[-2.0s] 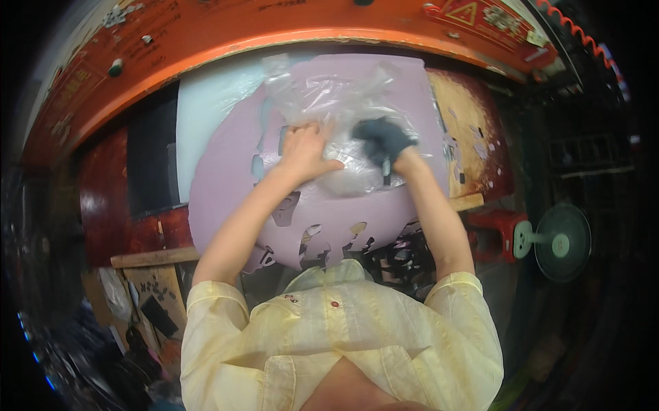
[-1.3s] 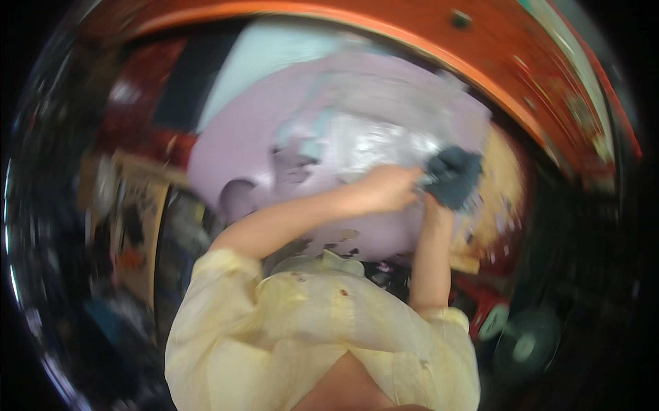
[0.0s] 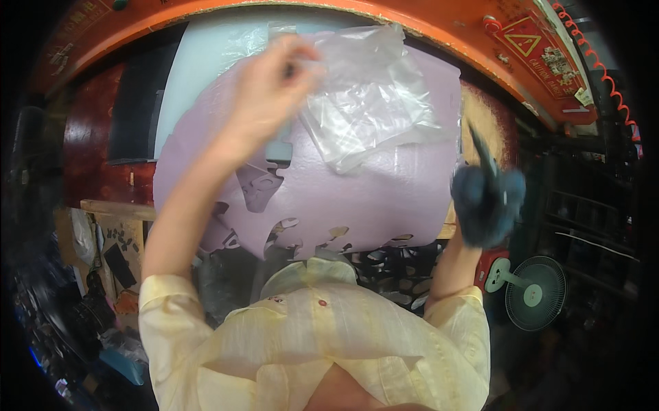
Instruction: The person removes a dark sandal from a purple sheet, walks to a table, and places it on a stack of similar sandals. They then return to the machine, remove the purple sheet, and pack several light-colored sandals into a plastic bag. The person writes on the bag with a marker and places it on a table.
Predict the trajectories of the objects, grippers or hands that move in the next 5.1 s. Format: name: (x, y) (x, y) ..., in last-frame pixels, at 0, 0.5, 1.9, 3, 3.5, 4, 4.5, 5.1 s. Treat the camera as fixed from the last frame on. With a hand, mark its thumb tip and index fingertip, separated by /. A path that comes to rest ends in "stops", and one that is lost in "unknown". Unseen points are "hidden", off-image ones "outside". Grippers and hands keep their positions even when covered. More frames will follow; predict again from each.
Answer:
clear plastic bag: (362, 95) (347, 92) stops
black marker: (487, 164) (404, 123) (382, 133) (390, 139) (393, 132) stops
left hand: (321, 88)/(309, 72) (340, 162)/(339, 106) (337, 158)/(335, 102) stops
right hand: (497, 194)/(478, 181) (392, 113)/(391, 114) (368, 125)/(365, 128) (376, 128)/(372, 128) (376, 122)/(376, 114) (379, 121)/(380, 112) (380, 126)/(377, 124) (381, 120)/(378, 114)

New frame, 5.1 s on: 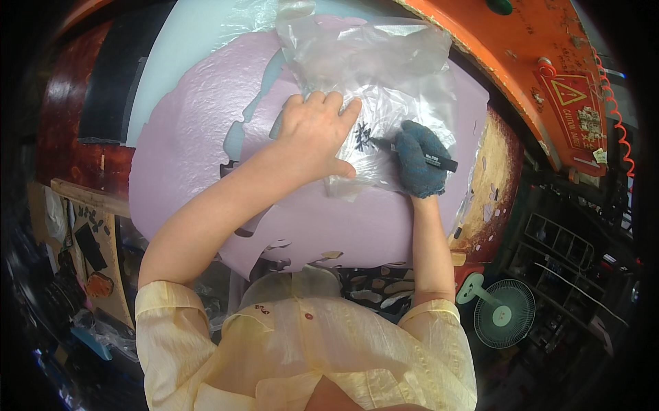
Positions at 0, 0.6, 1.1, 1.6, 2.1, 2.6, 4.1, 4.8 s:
black marker: (414, 153) (422, 149) (423, 145) (425, 142) (425, 148) (427, 152) (443, 153) (445, 147)
right hand: (404, 137)/(400, 128) (411, 131)/(407, 127) (412, 129)/(408, 128) (419, 128)/(415, 127) (416, 131)/(411, 128) (419, 136)/(414, 129) (439, 136)/(436, 138) (439, 130)/(436, 136)

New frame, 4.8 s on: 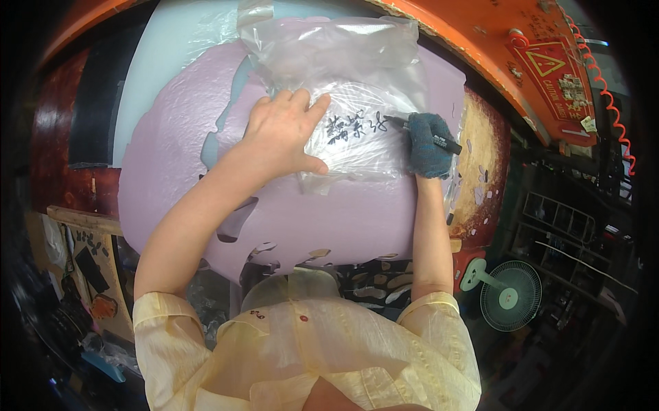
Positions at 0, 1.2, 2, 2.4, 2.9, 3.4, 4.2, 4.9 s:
clear plastic bag: (343, 97) (343, 97) (346, 97) (347, 96) (345, 96) (347, 95) (348, 92) (333, 65)
black marker: (423, 134) (441, 147) (396, 168) (398, 169) (403, 165) (431, 153) (410, 132) (419, 170)
left hand: (316, 167)/(323, 98) (313, 166)/(326, 97) (318, 167)/(326, 97) (316, 168)/(326, 97) (316, 166)/(327, 96) (312, 163)/(326, 96) (313, 153)/(326, 94) (315, 144)/(340, 59)
right hand: (415, 117)/(413, 123) (434, 131)/(428, 131) (383, 157)/(384, 150) (385, 157)/(384, 155) (393, 150)/(392, 150) (425, 137)/(418, 139) (403, 120)/(400, 125) (422, 157)/(405, 140)

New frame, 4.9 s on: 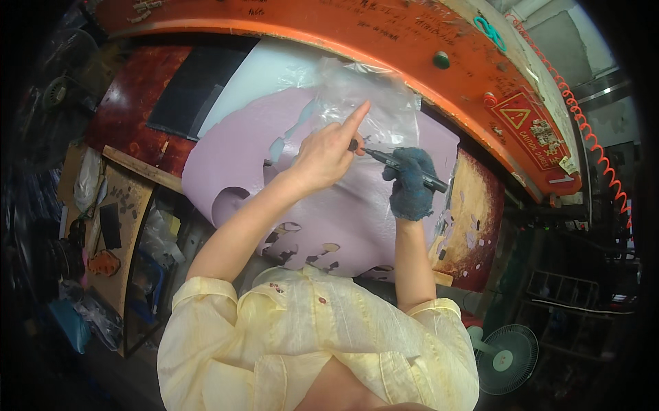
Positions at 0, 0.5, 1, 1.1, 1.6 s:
black marker: (405, 170) (381, 211) (419, 192) (415, 196) (401, 231)
black marker cap: (352, 145) (353, 206) (391, 178) (390, 182) (376, 216)
left hand: (346, 151)/(366, 104) (354, 223)/(372, 179) (389, 192)/(406, 172) (386, 190)/(397, 177) (373, 234)/(388, 218)
right hand: (406, 159)/(397, 152) (355, 205)/(355, 203) (425, 193)/(415, 187) (433, 195)/(423, 193) (421, 230)/(415, 225)

